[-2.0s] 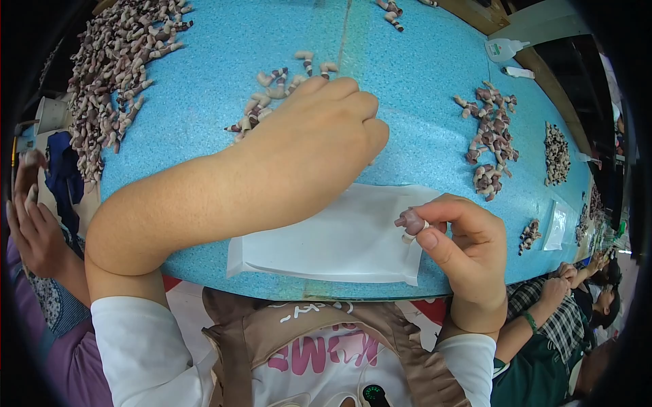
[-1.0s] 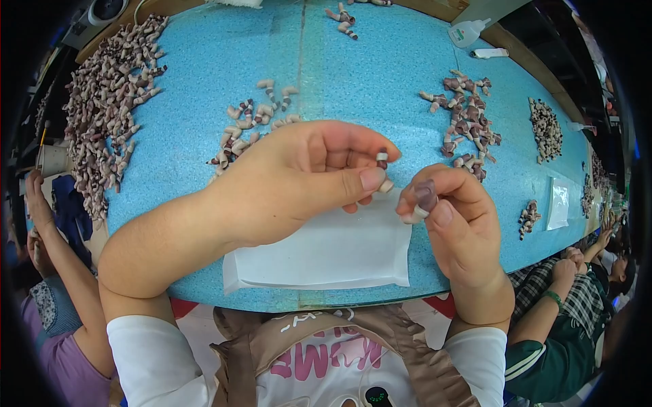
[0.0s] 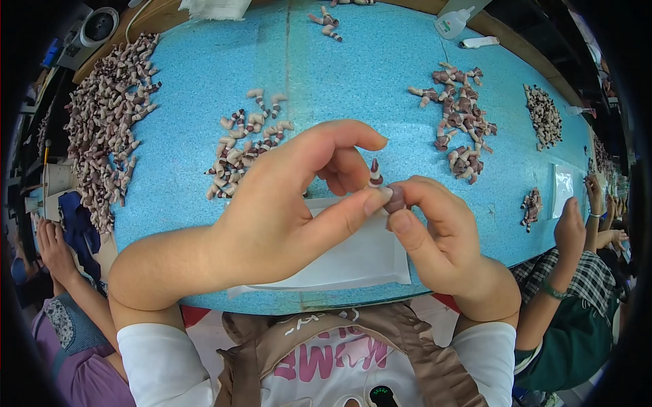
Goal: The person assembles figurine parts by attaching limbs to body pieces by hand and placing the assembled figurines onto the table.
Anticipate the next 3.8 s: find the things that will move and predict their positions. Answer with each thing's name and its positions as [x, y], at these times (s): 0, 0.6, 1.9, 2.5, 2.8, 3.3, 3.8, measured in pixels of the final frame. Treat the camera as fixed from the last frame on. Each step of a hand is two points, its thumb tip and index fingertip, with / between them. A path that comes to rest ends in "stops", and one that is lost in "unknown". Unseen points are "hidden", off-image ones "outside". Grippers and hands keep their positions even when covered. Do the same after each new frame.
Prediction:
mauve figurine body: [394, 197] [386, 222] [387, 222] [384, 218] [382, 175] [305, 31] [305, 31]
striped figurine limb: [377, 179] [367, 210] [367, 206] [365, 202] [369, 153] [311, 47] [311, 47]
left hand: [371, 199]/[369, 162] [362, 228]/[350, 218] [369, 230]/[342, 224] [365, 225]/[341, 223] [366, 177]/[342, 175] [286, 105]/[272, 94] [334, 114]/[334, 100]
right hand: [392, 216]/[388, 198] [385, 239]/[388, 221] [384, 240]/[389, 225] [382, 239]/[384, 225] [396, 196]/[398, 170] [420, 138]/[425, 120] [427, 151]/[434, 142]

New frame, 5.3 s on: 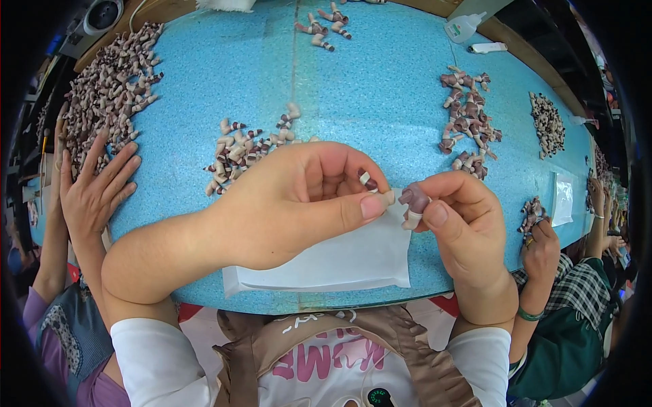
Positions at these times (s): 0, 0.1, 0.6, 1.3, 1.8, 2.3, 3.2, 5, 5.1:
mauve figurine body: [414, 198] [408, 199] [399, 203] [384, 225] [299, 59] [287, 38] stops
striped figurine limb: [374, 187] [372, 189] [371, 192] [368, 212] [310, 68] [310, 42] stops
mauve figurine body: hidden hidden hidden hidden hidden hidden [350, 236] [404, 212] [401, 215]
striped figurine limb: hidden hidden hidden hidden hidden hidden [368, 108] [384, 200] [379, 205]
left hand: [385, 210]/[382, 198] [383, 213]/[380, 199] [364, 219]/[362, 196] [372, 236]/[346, 222] [318, 92]/[298, 76] [300, 108]/[300, 95] [360, 133]/[364, 126] [374, 218]/[372, 196] [366, 221]/[361, 202]
right hand: [434, 214]/[416, 188] [424, 215]/[408, 188] [399, 220]/[403, 194] [382, 243]/[387, 230] [461, 153]/[461, 133] [453, 140]/[454, 124] [375, 251]/[367, 231] [395, 233]/[397, 210] [395, 236]/[393, 212]

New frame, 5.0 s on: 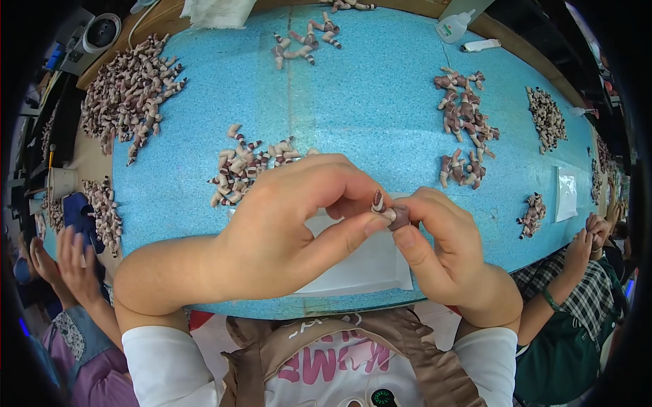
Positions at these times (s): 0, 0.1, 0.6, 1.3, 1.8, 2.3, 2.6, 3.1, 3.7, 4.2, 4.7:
mauve figurine body: [398, 217] [395, 219] [383, 237] [385, 231] [334, 63] stops
striped figurine limb: [380, 206] [375, 210] [364, 226] [367, 213] [325, 49] stops
mauve figurine body: hidden hidden hidden hidden [454, 168] [391, 211] [357, 244] [350, 264] [358, 264] [410, 199] [396, 204]
striped figurine limb: hidden hidden hidden hidden hidden hidden hidden hidden [364, 138] [375, 192] [376, 199]
left hand: [368, 223]/[364, 202] [360, 226]/[354, 209] [357, 245]/[349, 230] [367, 236]/[342, 234] [302, 110]/[292, 86] [312, 155]/[318, 131] [318, 160]/[322, 140] [326, 159]/[328, 142] [358, 162]/[358, 155] [375, 210]/[380, 193] [366, 212]/[365, 199]
right hand: [390, 237]/[391, 214] [389, 240]/[387, 217] [380, 253]/[386, 235] [385, 252]/[373, 235] [446, 170]/[455, 154] [401, 219]/[392, 194] [373, 257]/[368, 243] [372, 275]/[365, 263] [380, 271]/[374, 258] [430, 213]/[412, 192] [398, 225]/[401, 205]

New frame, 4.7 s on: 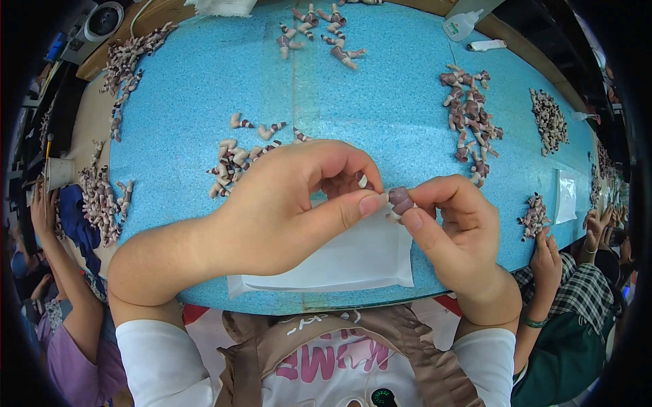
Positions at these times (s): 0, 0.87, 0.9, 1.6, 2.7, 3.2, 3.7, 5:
mauve figurine body: [400, 199] [391, 231] [391, 231] [392, 222] [353, 49] stops
striped figurine limb: [379, 193] [372, 220] [372, 220] [370, 208] [334, 48] stops
mauve figurine body: hidden hidden hidden hidden [448, 157] [392, 233] [371, 243] [406, 196]
striped figurine limb: hidden hidden hidden hidden hidden [354, 125] [363, 130] [379, 178]
left hand: [371, 206]/[370, 193] [370, 241]/[357, 221] [371, 241]/[358, 220] [373, 237]/[348, 224] [324, 154]/[332, 139] [357, 139]/[355, 127] [366, 153]/[371, 131] [382, 193]/[380, 199]
right hand: [403, 221]/[406, 200] [387, 249]/[390, 226] [386, 249]/[389, 226] [390, 244]/[386, 220] [439, 172]/[440, 151] [397, 237]/[379, 209] [384, 254]/[377, 233] [414, 215]/[405, 198]

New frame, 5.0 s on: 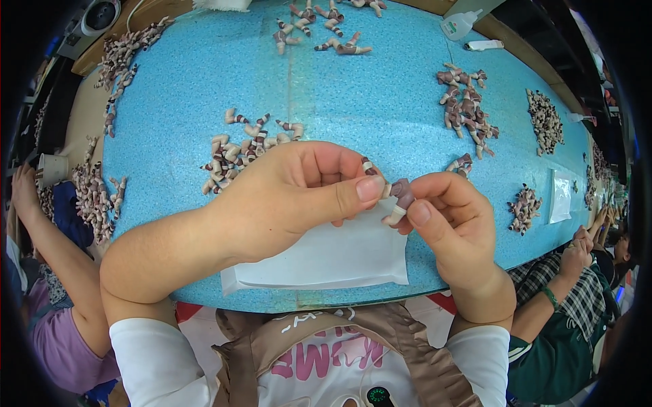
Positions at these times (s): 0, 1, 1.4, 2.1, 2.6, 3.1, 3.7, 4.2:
mauve figurine body: [401, 193] [392, 225] [381, 229] [389, 231] hidden hidden hidden hidden
striped figurine limb: [374, 175] [373, 208] [367, 217] [372, 217] hidden hidden hidden hidden
small pile of striped figurine limbs: [242, 151] [242, 151] [242, 151] [242, 151] [242, 151] [264, 158] [322, 142] [367, 135]
left hand: [377, 190]/[374, 196] [371, 234]/[351, 218] [365, 239]/[350, 222] [366, 240]/[352, 227] [302, 109]/[304, 58] [250, 196]/[271, 135] [320, 197]/[358, 127] [362, 159]/[380, 127]
right hand: [409, 213]/[400, 195] [387, 246]/[386, 226] [382, 246]/[386, 233] [385, 251]/[380, 230] [448, 176]/[460, 149] [439, 181]/[438, 151] [440, 154]/[441, 138] [447, 150]/[448, 135]

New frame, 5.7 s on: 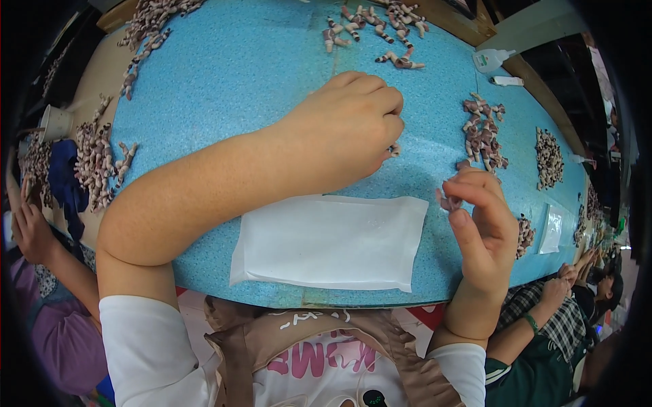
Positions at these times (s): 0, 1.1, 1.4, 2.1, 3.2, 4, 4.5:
mauve figurine body: [449, 200] [361, 244] [356, 256] [386, 261] [442, 190] [443, 205] [421, 214]
striped figurine limb: hidden [425, 149] [419, 133] [425, 119] [429, 169] [435, 190] [409, 199]
left hand: [377, 147]/[386, 135] [412, 155]/[401, 144] [420, 154]/[403, 142] [426, 134]/[424, 125] [426, 178]/[431, 151] [425, 197]/[425, 171] [402, 217]/[391, 205]
right hand: [445, 218]/[444, 187] [375, 263]/[368, 246] [377, 269]/[367, 253] [399, 268]/[392, 253] [445, 213]/[442, 184] [438, 221]/[434, 196] [414, 231]/[420, 220]

